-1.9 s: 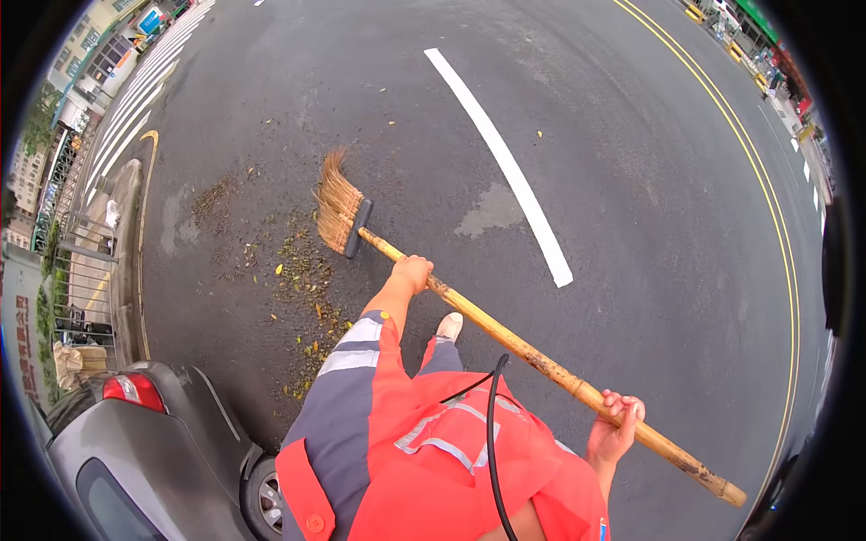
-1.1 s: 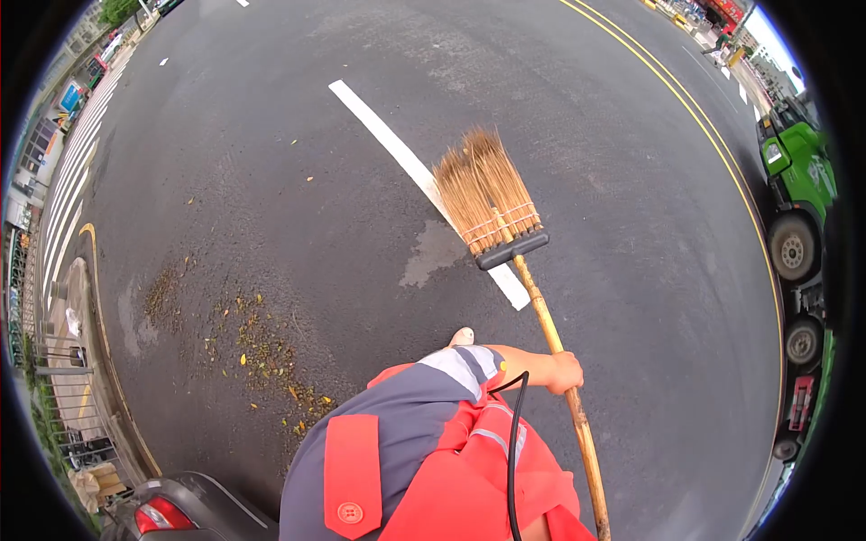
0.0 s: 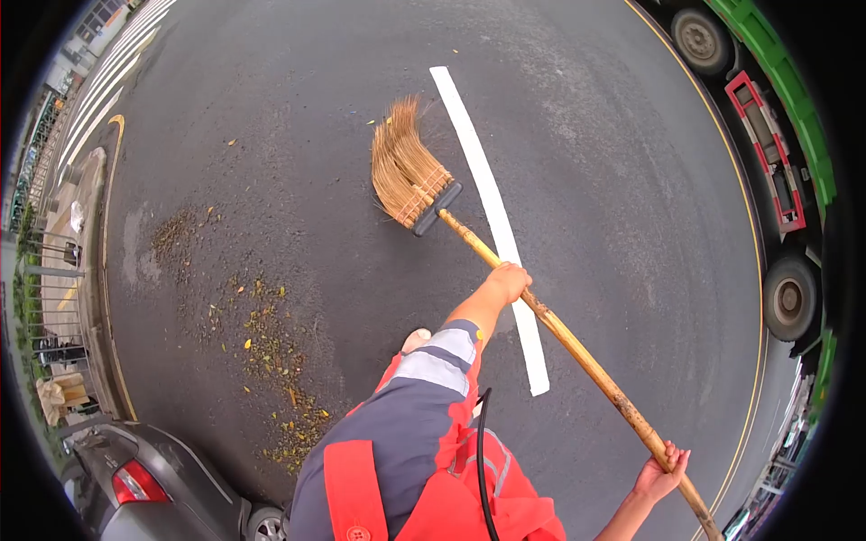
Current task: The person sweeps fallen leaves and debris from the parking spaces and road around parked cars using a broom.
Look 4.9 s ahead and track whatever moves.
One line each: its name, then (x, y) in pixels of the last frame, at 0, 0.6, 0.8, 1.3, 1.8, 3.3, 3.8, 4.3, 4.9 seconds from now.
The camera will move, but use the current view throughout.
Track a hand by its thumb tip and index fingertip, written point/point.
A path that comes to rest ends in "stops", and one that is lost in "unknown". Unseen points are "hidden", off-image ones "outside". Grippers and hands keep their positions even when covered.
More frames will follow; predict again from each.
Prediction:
straw broom with bamboo handle: (487, 254) (339, 282) (335, 284) (427, 238) (526, 133) hidden (350, 12) (284, 47) (235, 43)
left hand: (516, 286)/(521, 289) (337, 276)/(343, 275) (337, 284)/(340, 280) (493, 309)/(498, 304) (547, 192)/(550, 192) unknown
right hand: (690, 451)/(679, 462) (574, 326)/(566, 336) (602, 322)/(590, 329) (695, 459)/(683, 460) (680, 354)/(667, 363) unknown

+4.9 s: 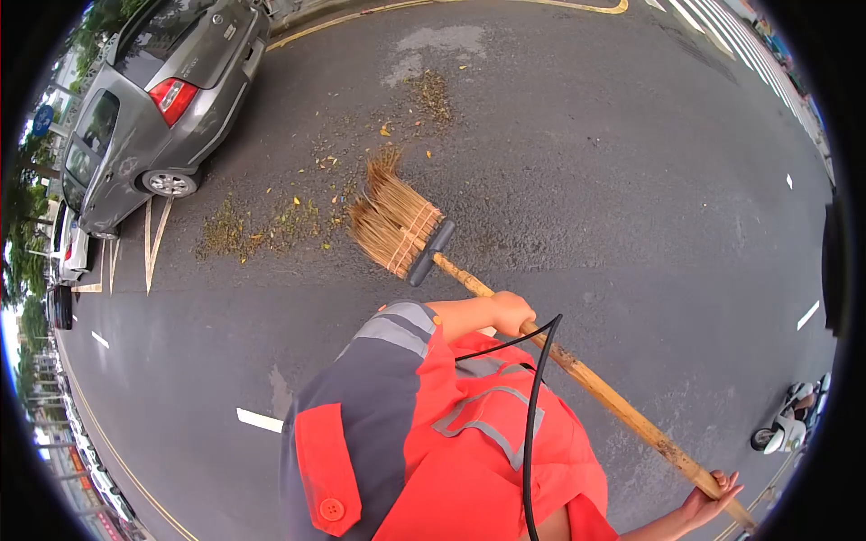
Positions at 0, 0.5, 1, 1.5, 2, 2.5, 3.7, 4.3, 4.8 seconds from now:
straw broom with bamboo handle: (480, 289) (635, 271) (611, 222) (586, 182) (588, 114) (590, 51) hidden (506, 33) (528, 25)
left hand: (521, 338)/(521, 326) (654, 335)/(659, 329) unknown
right hand: (741, 484)/(735, 480) (718, 538)/(711, 538) unknown

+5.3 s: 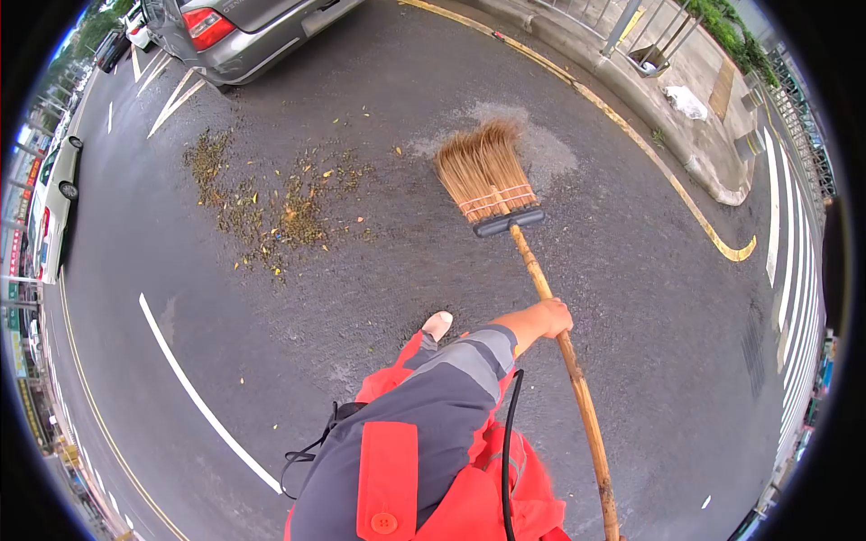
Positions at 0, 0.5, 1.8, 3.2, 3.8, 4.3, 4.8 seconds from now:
straw broom with bamboo handle: (439, 293) (395, 249) (391, 382) (315, 356) (237, 292) (273, 225) (323, 153)

